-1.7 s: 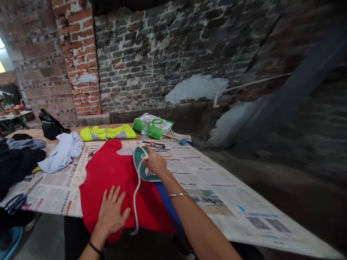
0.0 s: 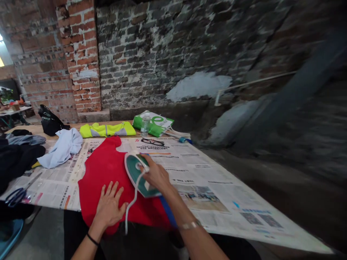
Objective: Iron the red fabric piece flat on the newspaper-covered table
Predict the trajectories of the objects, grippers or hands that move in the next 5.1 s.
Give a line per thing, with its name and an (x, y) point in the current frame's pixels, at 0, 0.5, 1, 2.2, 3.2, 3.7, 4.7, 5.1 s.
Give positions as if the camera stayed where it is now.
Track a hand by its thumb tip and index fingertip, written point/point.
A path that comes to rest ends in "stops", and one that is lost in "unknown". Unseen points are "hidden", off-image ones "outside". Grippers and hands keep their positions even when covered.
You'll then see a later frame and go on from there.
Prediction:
green and white clothes iron: (158, 198) (143, 196) (126, 164) (155, 201) hidden hidden (147, 178) (143, 176)
left hand: (126, 203)/(123, 188) (128, 205)/(123, 189) (101, 165)/(99, 159) (83, 188)/(85, 182) (106, 186)/(103, 178) (114, 189)/(109, 177) (110, 185)/(107, 174) (109, 185)/(107, 174)

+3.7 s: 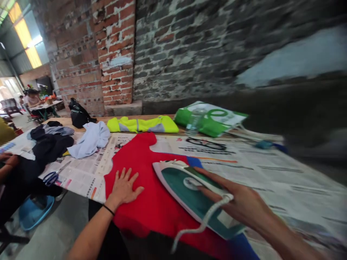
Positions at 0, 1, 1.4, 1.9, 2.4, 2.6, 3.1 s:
green and white clothes iron: hidden (194, 185) (188, 181) (152, 202) (131, 162) (140, 193) (190, 206)
left hand: (144, 188)/(138, 174) (139, 182)/(136, 169) (138, 182)/(135, 170) (113, 178)/(115, 171) (111, 177)/(113, 169) stops

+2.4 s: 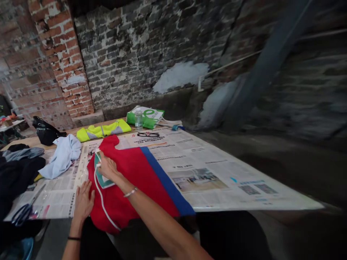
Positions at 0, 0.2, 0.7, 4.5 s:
green and white clothes iron: (104, 169) (116, 195) (151, 190) (138, 158)
left hand: (91, 191)/(92, 182) (91, 190)/(92, 182) (90, 190)/(91, 182) (119, 177)/(116, 168)
right hand: (100, 168)/(100, 153) (117, 186)/(110, 172) (155, 185)/(146, 177) (137, 160)/(138, 143)

